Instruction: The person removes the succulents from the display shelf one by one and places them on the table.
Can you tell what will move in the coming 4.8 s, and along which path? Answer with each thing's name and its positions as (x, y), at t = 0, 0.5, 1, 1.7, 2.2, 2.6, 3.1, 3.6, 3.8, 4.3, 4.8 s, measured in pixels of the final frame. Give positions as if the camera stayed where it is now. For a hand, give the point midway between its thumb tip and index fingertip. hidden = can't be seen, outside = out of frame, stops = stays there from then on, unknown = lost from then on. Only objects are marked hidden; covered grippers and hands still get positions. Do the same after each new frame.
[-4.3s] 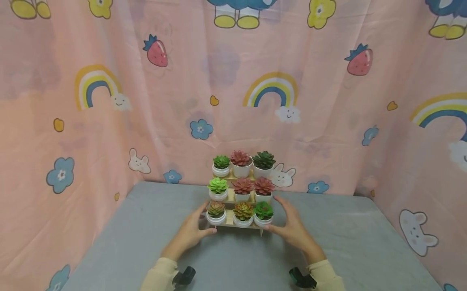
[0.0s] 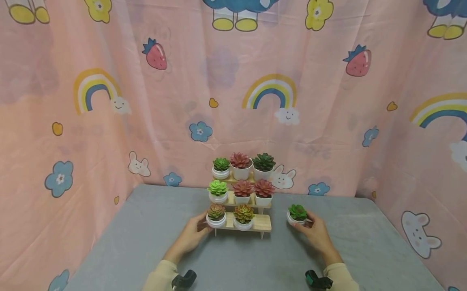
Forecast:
right hand: (302, 215) (302, 219) (306, 212) (301, 205) (287, 207) (273, 214) (262, 217) (255, 216) (253, 215) (250, 215) (249, 217)

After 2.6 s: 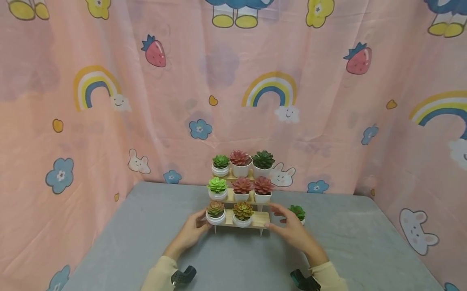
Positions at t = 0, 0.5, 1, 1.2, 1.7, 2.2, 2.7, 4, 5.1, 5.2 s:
yellow-brown succulent in round white pot: (242, 213) (242, 213) (242, 213) (242, 213) (243, 213) (243, 213) (249, 214) (292, 203) (318, 204) (320, 204)
right hand: (273, 212) (261, 214) (254, 213) (253, 212) (249, 212) (249, 214) (254, 215) (298, 201) (322, 201) (324, 203)

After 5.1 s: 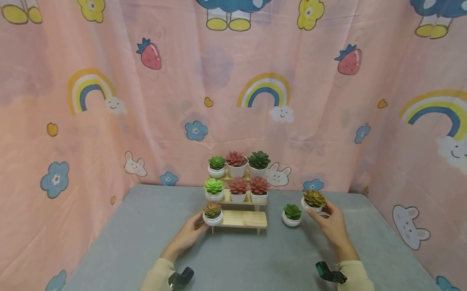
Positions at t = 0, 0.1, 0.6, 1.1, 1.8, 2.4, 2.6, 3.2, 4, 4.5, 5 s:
yellow-brown succulent in round white pot: (313, 202) (315, 203) (317, 211) (314, 215) stops
right hand: (317, 200) (319, 201) (323, 211) (320, 214) (320, 216) (323, 209) (322, 205) (298, 204) (262, 218) (236, 217) (222, 213)

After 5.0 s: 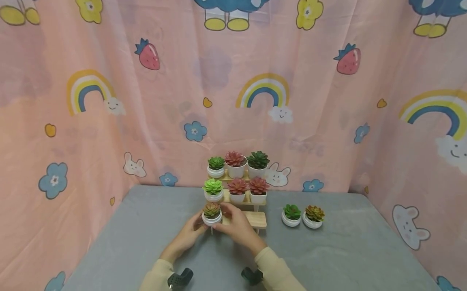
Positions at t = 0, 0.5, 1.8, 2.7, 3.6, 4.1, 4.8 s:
orange-green succulent in round white pot: (212, 213) (211, 214) (224, 214) (250, 213) (283, 204) (301, 200) (327, 200)
right hand: (222, 213) (218, 214) (230, 213) (255, 212) (288, 203) (307, 199) (332, 197)

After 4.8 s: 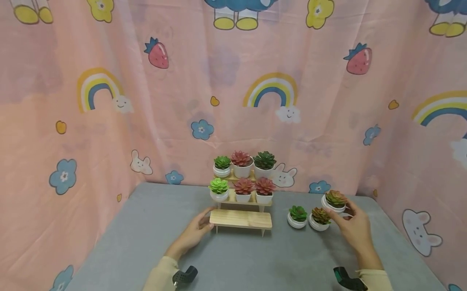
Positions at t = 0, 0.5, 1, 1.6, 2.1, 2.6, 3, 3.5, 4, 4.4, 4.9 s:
orange-green succulent in round white pot: (334, 202) (344, 207) (346, 212) (343, 219) stops
right hand: (340, 200) (349, 204) (352, 211) (351, 217) (350, 219) (350, 220) (351, 219) (355, 214) (353, 204) (340, 203) (322, 204)

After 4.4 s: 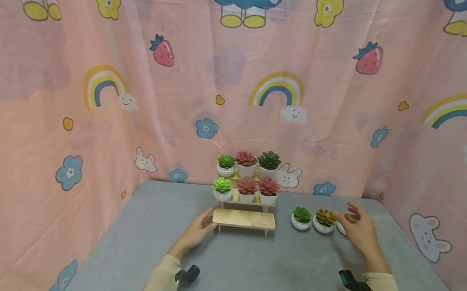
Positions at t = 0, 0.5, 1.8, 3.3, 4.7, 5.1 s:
red succulent in angular white pot: (268, 190) (268, 190) (268, 190) (277, 196) (304, 218) (311, 227)
right hand: (346, 205) (326, 206) (280, 192) (283, 193) (312, 215) (318, 224)

